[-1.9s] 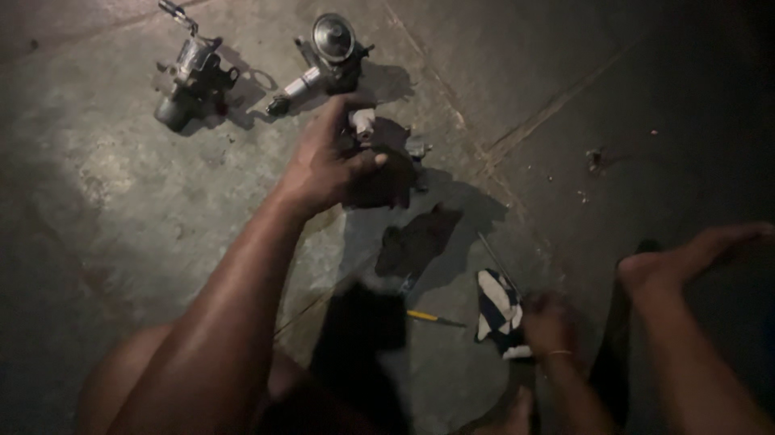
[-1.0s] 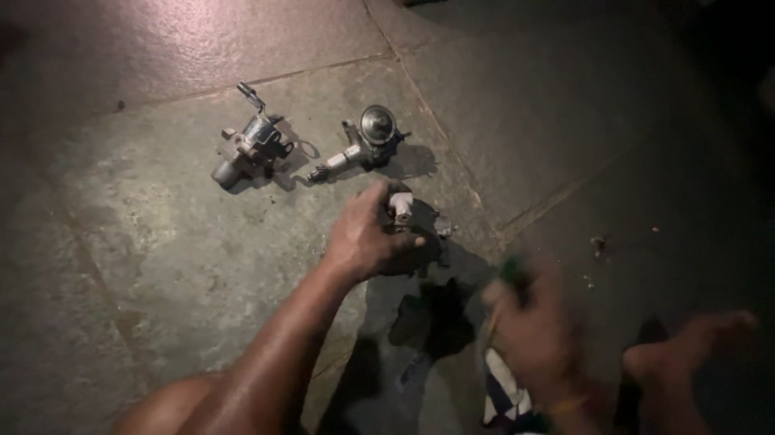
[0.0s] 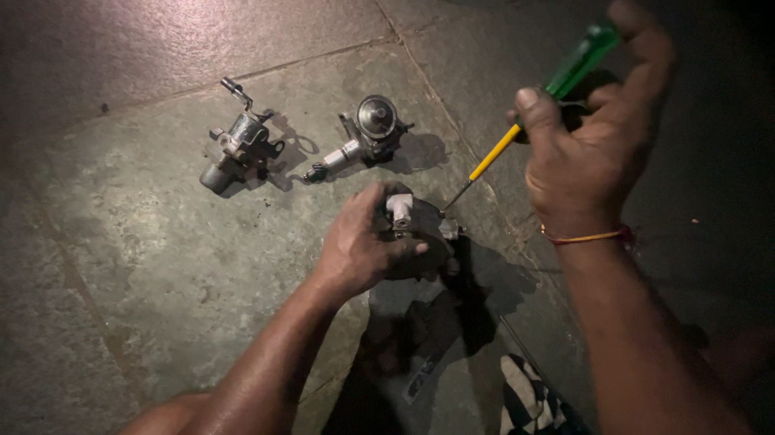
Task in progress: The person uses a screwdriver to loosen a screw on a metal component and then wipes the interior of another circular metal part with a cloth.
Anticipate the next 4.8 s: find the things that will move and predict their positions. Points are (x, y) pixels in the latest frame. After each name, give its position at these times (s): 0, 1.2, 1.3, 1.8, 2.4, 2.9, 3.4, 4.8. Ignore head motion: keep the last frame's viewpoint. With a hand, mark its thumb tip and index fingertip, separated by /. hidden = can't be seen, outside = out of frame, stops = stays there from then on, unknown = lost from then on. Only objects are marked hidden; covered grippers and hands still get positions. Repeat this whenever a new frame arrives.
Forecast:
green and yellow screwdriver: (528, 116) (493, 121) (493, 118) (481, 125) (488, 117) (491, 121) (478, 124) (535, 92)
right hand: (531, 93)/(609, 39) (481, 87)/(536, 17) (474, 84)/(532, 10) (496, 26)/(517, 25) (503, 34)/(523, 22) (508, 38)/(518, 18) (504, 33)/(509, 42) (512, 16)/outside

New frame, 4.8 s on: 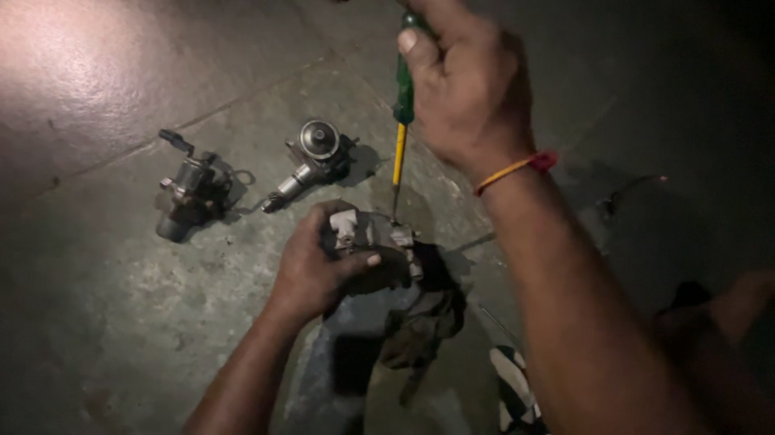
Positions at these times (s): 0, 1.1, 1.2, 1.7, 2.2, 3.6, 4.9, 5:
green and yellow screwdriver: (402, 118) (405, 125) (403, 124) (400, 127) (401, 128) (399, 142) (394, 137) (391, 134)
right hand: (401, 38)/(404, 2) (393, 46)/(405, 16) (386, 44)/(411, 17) (376, 51)/(406, 19) (378, 54)/(408, 21) (379, 66)/(395, 18) (374, 65)/(394, 25) (383, 63)/(387, 13)

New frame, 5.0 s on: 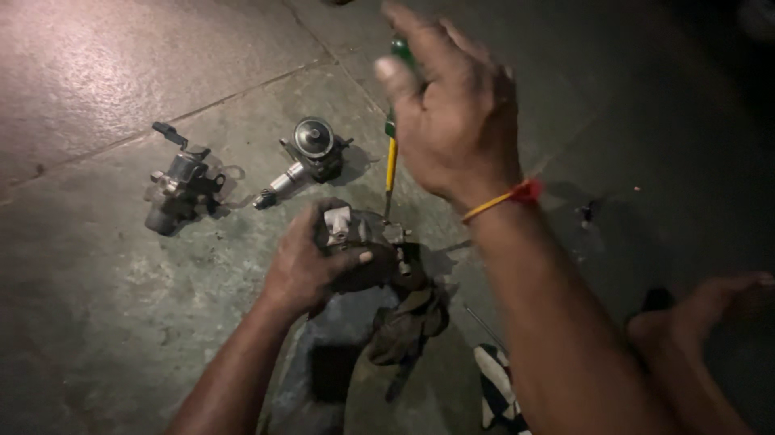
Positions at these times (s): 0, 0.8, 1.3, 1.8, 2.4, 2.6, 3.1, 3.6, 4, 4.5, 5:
green and yellow screwdriver: (392, 130) (401, 132) (391, 129) (392, 134) (398, 152) (393, 150) (390, 179) (385, 196) (478, 178) (420, 367) (391, 378)
dirty olive-brown rag: (407, 325) (407, 325) (407, 325) (407, 325) (407, 325) (407, 325) (407, 325) (407, 325) (407, 325) (407, 325) (448, 291)
right hand: (387, 61)/(393, 13) (383, 60)/(404, 26) (381, 64)/(392, 13) (381, 58)/(402, 45) (379, 63)/(396, 83) (365, 46)/(377, 81) (382, 15)/(387, 70) (380, 19)/(388, 81) (435, 160)/(437, 178) (344, 383)/(356, 366) (457, 287)/(463, 269)

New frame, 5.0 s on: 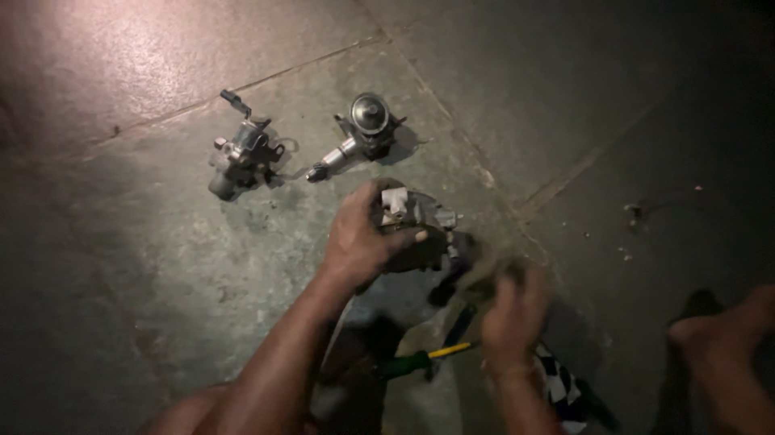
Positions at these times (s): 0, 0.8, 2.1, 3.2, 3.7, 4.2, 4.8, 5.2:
round metal housing with fittings: (413, 231) (401, 228) (408, 232) (413, 235) (410, 230) (416, 229) (414, 228) (393, 225)
dirty olive-brown rag: (487, 275) (424, 187) (429, 189) (529, 217) (446, 210) (487, 196) (458, 237) (481, 328)
left hand: (418, 235)/(394, 189) (412, 231)/(388, 188) (420, 236)/(399, 192) (418, 239)/(400, 192) (421, 233)/(400, 190) (420, 233)/(399, 185) (423, 236)/(399, 182) (388, 206)/(360, 175)
right hand: (493, 273)/(500, 256) (426, 228)/(428, 208) (426, 185)/(428, 181) (533, 204)/(529, 192) (438, 207)/(453, 201) (486, 168)/(485, 173) (458, 237)/(458, 230) (512, 296)/(490, 288)

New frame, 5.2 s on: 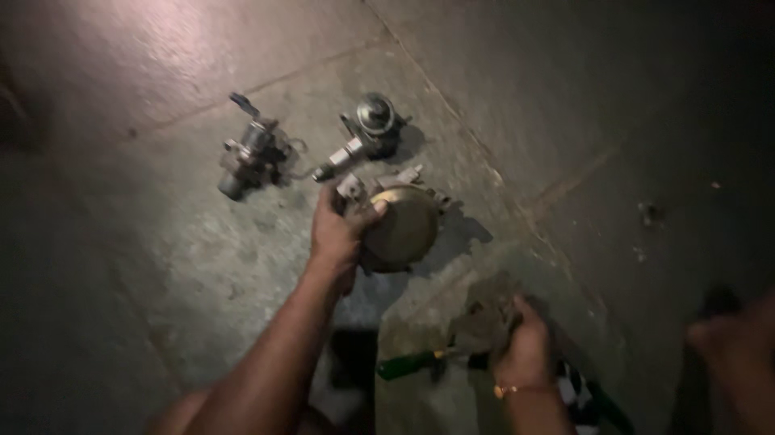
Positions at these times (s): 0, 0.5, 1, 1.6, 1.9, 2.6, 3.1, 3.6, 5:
round metal housing with fittings: (395, 225) (426, 235) (397, 236) (391, 227) (398, 227) (412, 231) (414, 230) (417, 230) (391, 218)
dirty olive-brown rag: (483, 326) (433, 304) (444, 287) (425, 197) (479, 211) (466, 224) (481, 251) (472, 225) (453, 189)
left hand: (389, 206)/(362, 177) (401, 219)/(395, 184) (342, 186)/(359, 195) (346, 183)/(358, 188) (368, 183)/(370, 189) (381, 191)/(382, 195) (387, 189)/(383, 192) (392, 191)/(388, 196) (350, 184)/(355, 186)
right hand: (519, 296)/(496, 288) (482, 259)/(456, 247) (466, 263)/(460, 240) (423, 208)/(415, 191) (490, 214)/(484, 209) (458, 219)/(461, 210) (493, 223)/(492, 210) (468, 221)/(479, 209) (458, 186)/(450, 186)

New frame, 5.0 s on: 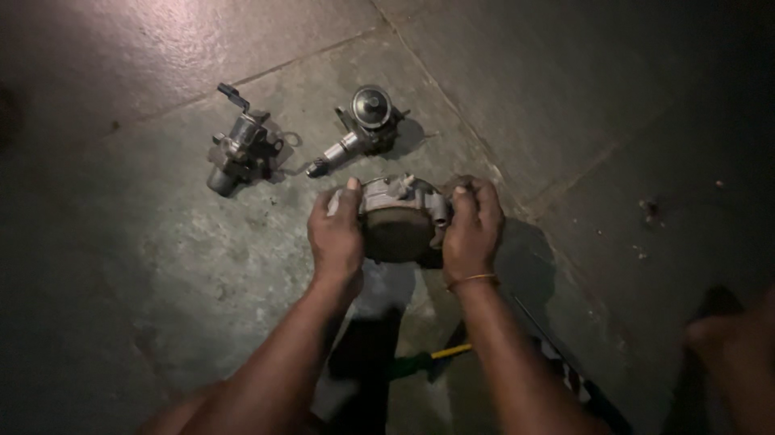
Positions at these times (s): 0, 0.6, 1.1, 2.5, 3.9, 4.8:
round metal housing with fittings: (395, 220) (417, 218) (405, 213) (386, 231) (378, 213) (385, 227)
dirty olive-brown rag: (459, 190) (469, 186) (477, 188) (408, 212) (394, 190) (405, 194)
left hand: (353, 185)/(358, 186) (407, 213)/(378, 179) (367, 187)/(380, 190) (386, 197)/(389, 191) (361, 186)/(379, 188) (377, 191)/(383, 188)
right hand: (464, 187)/(457, 187) (480, 180)/(475, 179) (498, 172)/(498, 166) (408, 247)/(406, 220) (384, 218)/(382, 195) (397, 218)/(387, 202)

